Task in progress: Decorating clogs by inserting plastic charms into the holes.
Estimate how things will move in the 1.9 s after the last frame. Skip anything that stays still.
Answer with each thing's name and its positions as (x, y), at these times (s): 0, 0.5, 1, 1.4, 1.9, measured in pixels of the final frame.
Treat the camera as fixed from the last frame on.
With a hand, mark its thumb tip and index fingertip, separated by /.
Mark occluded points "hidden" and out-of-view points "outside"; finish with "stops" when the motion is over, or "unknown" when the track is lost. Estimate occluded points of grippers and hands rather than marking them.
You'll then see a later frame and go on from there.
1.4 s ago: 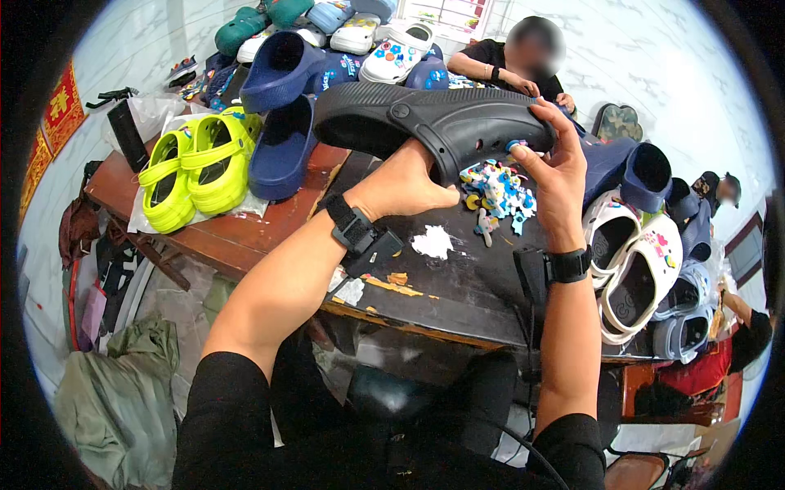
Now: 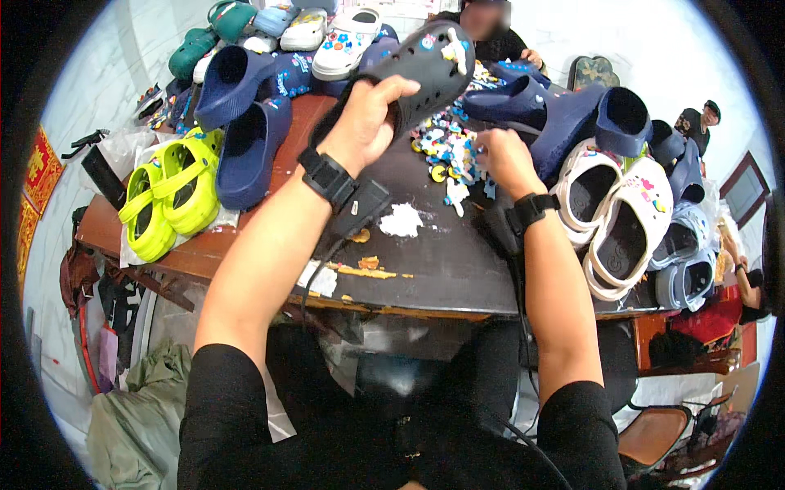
left hand: (414, 84)/(424, 72) (390, 89)/(402, 78) (386, 84)/(408, 76) (422, 123)/(438, 103) (405, 136)/(420, 121)
right hand: (484, 157)/(479, 147) (479, 149)/(483, 143) (457, 109)/(456, 98) (465, 104)/(472, 98) (442, 112)/(461, 117)

